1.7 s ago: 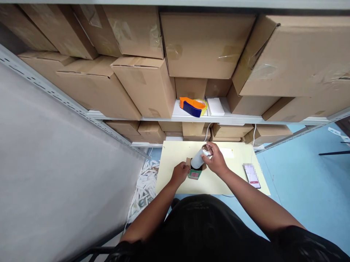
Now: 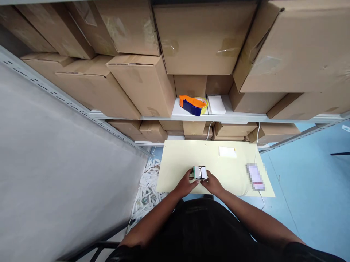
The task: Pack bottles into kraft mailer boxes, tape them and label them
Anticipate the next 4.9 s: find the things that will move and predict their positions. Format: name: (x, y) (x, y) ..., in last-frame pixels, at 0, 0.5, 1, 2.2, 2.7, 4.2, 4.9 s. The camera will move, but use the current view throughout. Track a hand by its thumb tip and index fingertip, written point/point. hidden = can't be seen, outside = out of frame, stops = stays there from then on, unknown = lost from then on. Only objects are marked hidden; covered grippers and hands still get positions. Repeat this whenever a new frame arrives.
small green product box: (200, 173) (176, 150) (174, 146) (178, 149) stops
orange and blue tape dispenser: (192, 106) (192, 106) (192, 106) (192, 106) (190, 105) (229, 184) hidden
left hand: (198, 182)/(194, 168) (179, 158)/(176, 148) (175, 154)/(173, 144) (183, 184)/(179, 178) (180, 187)/(180, 183) (186, 222)/(184, 214) outside

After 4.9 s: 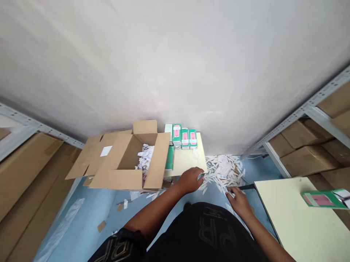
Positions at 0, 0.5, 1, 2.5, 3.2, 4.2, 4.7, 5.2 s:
kraft mailer box: (96, 154) (96, 154) (96, 154) (83, 157) (101, 125) (319, 222) outside outside
left hand: (203, 179)/(205, 173) (177, 172)/(178, 167) (187, 177)/(187, 171) (58, 169)/(56, 170) (36, 158)/(44, 150) (276, 186)/(277, 171) unknown
right hand: (227, 192)/(227, 192) (211, 185)/(211, 185) (216, 174)/(216, 174) (145, 167)/(150, 167) (146, 167)/(151, 158) outside outside outside

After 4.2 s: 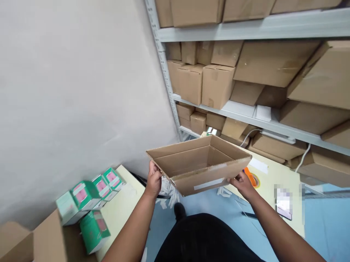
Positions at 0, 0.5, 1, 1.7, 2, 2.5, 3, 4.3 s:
orange and blue tape dispenser: (250, 178) (250, 178) (250, 178) (250, 178) (250, 178) (250, 178) hidden (246, 171)
kraft mailer box: (199, 164) (214, 153) (222, 145) (223, 139) (223, 144) (223, 145) (223, 146) (228, 146)
right hand: (227, 178)/(227, 173) (229, 173)/(234, 164) (253, 163)/(247, 161) (242, 155)/(243, 149) (236, 158)/(238, 153) (244, 162)/(240, 160) (242, 157)/(241, 159) (246, 172)/(249, 172)

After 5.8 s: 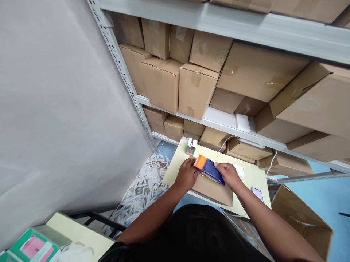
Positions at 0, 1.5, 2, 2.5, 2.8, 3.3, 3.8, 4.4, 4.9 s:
orange and blue tape dispenser: (209, 169) (206, 171) (207, 171) (212, 174) (207, 172) (207, 170) (209, 168) (225, 171) (273, 199)
kraft mailer box: (211, 186) (211, 186) (211, 186) (211, 186) (211, 186) (207, 178) (210, 178) (211, 175) (213, 174)
left hand: (197, 172)/(201, 165) (194, 157)/(196, 165) (197, 160)/(197, 167) (183, 160)/(184, 163) (184, 161)/(185, 165) (189, 168)/(192, 155) (197, 195)/(198, 162) (196, 189)/(199, 161) (196, 189)/(200, 160)
right hand: (213, 163)/(223, 174) (209, 166)/(219, 177) (212, 167)/(223, 177) (214, 169)/(226, 179) (209, 167)/(220, 178) (208, 165)/(219, 176) (207, 162)/(217, 174) (224, 165)/(236, 177) (269, 189)/(280, 204)

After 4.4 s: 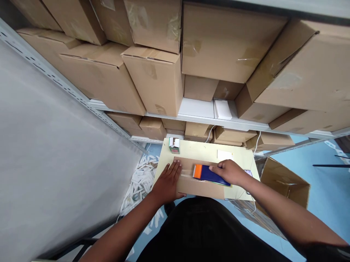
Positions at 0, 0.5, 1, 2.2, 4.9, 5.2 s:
orange and blue tape dispenser: (211, 174) (261, 187) hidden (227, 171) stops
kraft mailer box: (198, 178) (198, 177) (198, 177) (202, 183) (199, 187) (184, 211)
left hand: (186, 196)/(183, 165) (186, 196)/(183, 165) (186, 196)/(183, 165) (179, 186)/(178, 172) (178, 215)/(172, 200) outside/(151, 246)
right hand: (209, 167)/(224, 176) (257, 178)/(269, 189) unknown

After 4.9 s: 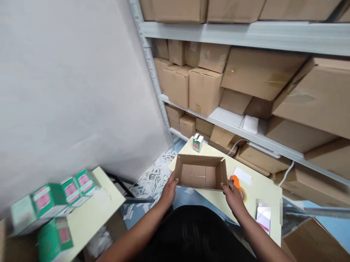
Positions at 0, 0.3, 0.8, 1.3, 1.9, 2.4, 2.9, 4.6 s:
kraft mailer box: (201, 172) (182, 177) (109, 213) (83, 230) (75, 235) (77, 229) (70, 227) (200, 165)
left hand: (177, 178)/(177, 169) (153, 194)/(153, 183) outside/(65, 242) outside outside outside outside (182, 148)/(183, 145)
right hand: (221, 184)/(218, 180) (205, 179)/(201, 177) (136, 204)/(144, 195) (96, 220)/(111, 209) (88, 228)/(105, 217) (87, 226)/(105, 214) (87, 222)/(102, 212) unknown

